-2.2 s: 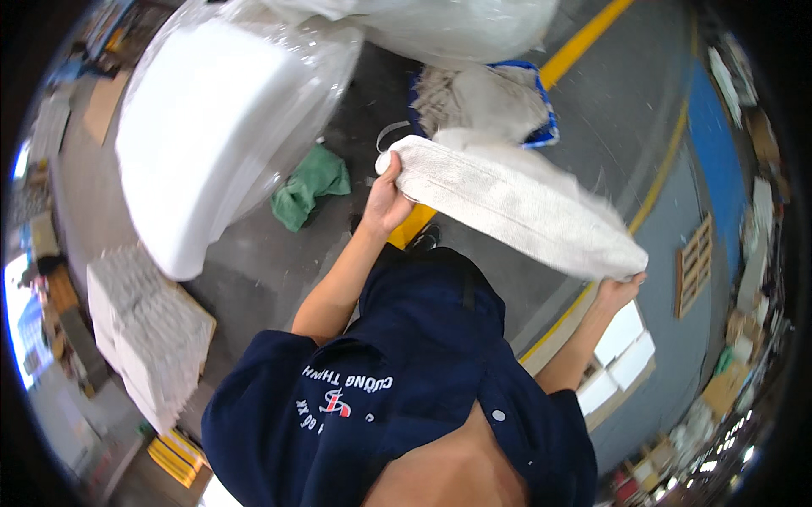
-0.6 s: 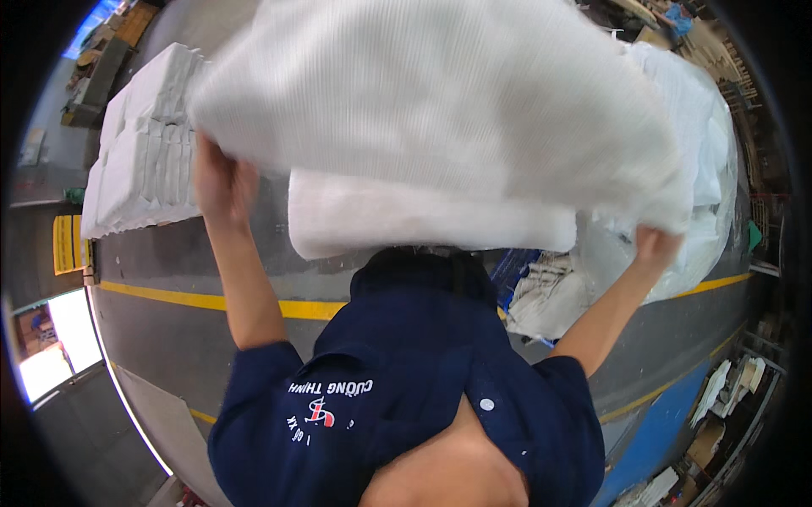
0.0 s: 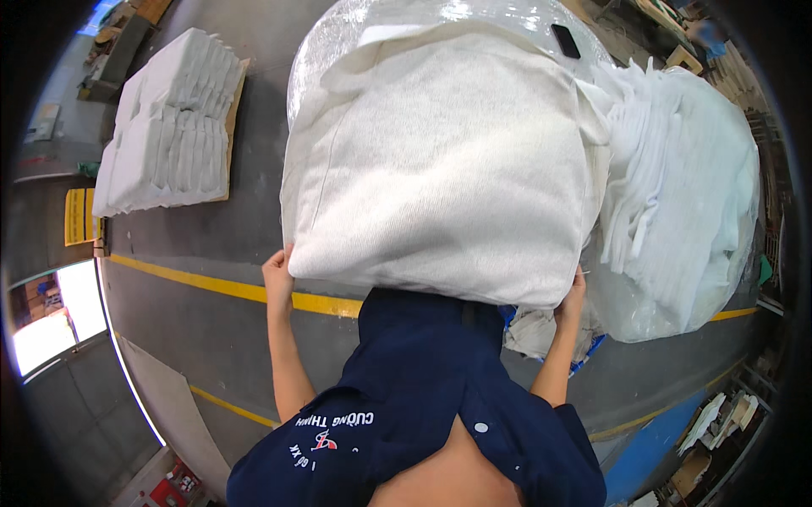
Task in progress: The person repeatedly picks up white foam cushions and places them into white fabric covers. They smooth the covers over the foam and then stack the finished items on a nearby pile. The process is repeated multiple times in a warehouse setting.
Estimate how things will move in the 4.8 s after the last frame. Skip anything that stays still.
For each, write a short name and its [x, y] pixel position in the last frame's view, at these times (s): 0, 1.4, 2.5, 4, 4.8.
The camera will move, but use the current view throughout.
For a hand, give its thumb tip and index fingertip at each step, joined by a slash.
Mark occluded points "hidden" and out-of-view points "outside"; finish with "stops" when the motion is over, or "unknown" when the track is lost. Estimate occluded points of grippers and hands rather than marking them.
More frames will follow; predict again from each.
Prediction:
white fabric cushion cover: [441, 171] [453, 155] [445, 156] [438, 145] [455, 158]
left hand: [295, 246]/[301, 244] [371, 48]/[365, 61] [350, 68]/[345, 90] [409, 38]/[397, 50] [352, 65]/[351, 80]
right hand: [564, 264]/[563, 258] [548, 82]/[544, 88] [547, 78]/[541, 85] [478, 39]/[482, 44] [556, 86]/[554, 91]

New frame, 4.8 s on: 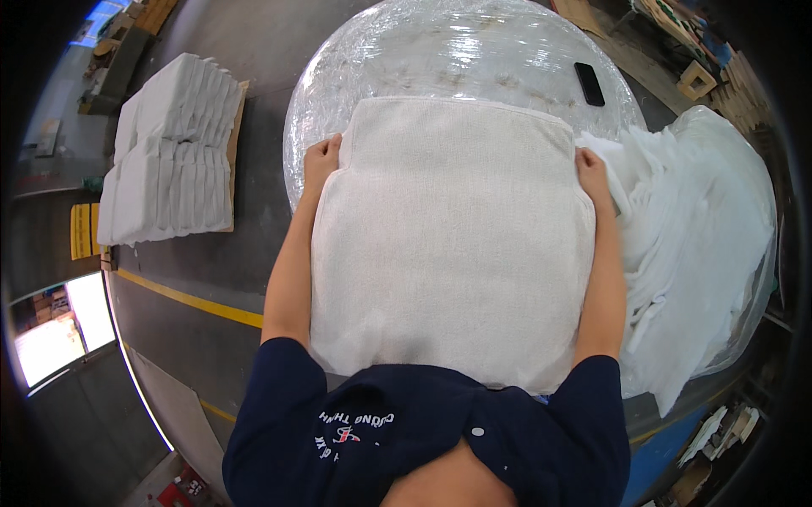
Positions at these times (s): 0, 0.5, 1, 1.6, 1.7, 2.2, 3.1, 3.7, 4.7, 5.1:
white fabric cushion cover: [454, 241] [449, 251] [446, 244] [454, 242] [447, 245] [448, 260] [453, 267] [441, 289] [447, 246] [446, 241]
left hand: [337, 133]/[337, 147] [305, 208]/[314, 217] [309, 189]/[318, 196] [327, 154]/[326, 166] [308, 187]/[312, 195] [302, 273]/[312, 274] [308, 297]/[307, 293] [315, 346]/[297, 324] [376, 162]/[345, 176] [372, 127]/[347, 109]
right hand: [566, 147]/[562, 150] [577, 187]/[562, 197] [573, 178]/[560, 185] [574, 176]/[560, 183] [582, 199]/[564, 208] [570, 283]/[564, 275] [563, 308]/[557, 300] [580, 346]/[586, 329] [538, 172]/[562, 171] [543, 139]/[561, 120]

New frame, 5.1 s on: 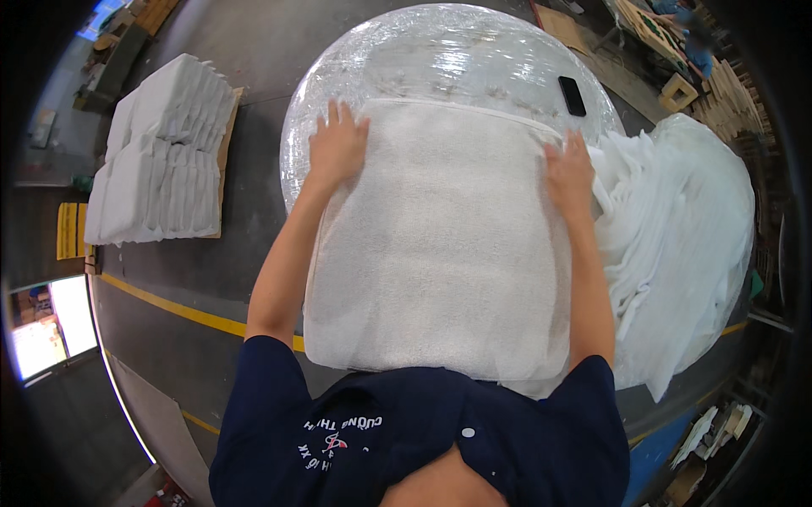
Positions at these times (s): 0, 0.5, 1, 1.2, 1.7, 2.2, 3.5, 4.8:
white fabric cushion cover: [444, 238] [436, 241] [438, 235] [437, 234] [421, 248] [427, 285] [143, 178] [159, 7]
left hand: [379, 127]/[356, 110] [425, 115]/[404, 104] [403, 95]/[376, 114] [378, 96]/[373, 98] [311, 184]/[314, 185] [299, 242]/[323, 239] [125, 236]/[128, 226] [145, 36]/[156, 36]
right hand: [539, 144]/[556, 128] [472, 120]/[486, 117] [477, 102]/[500, 120] [508, 103]/[520, 114] [582, 199]/[578, 192] [586, 241]/[563, 233] [209, 108]/[209, 110] outside

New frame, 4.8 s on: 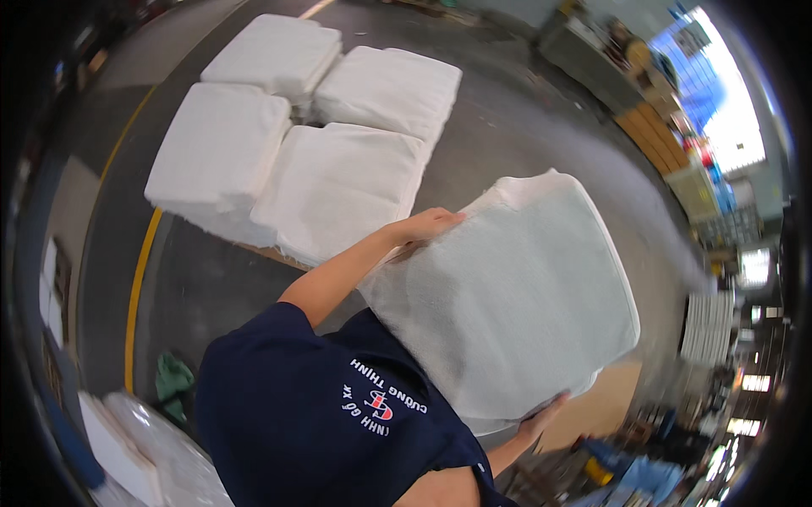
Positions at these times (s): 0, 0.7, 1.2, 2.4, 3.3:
white fabric cushion cover: [507, 302] [448, 102] [380, 84] [350, 198] [350, 198]
left hand: [472, 216]/[469, 231] [380, 109]/[366, 132] [345, 108]/[341, 133] [461, 328]/[459, 325] [253, 428]/[255, 427]
right hand: [571, 397]/[561, 388] [501, 69]/[501, 84] [390, 41]/[395, 49] [406, 268]/[404, 271] [213, 366]/[213, 365]

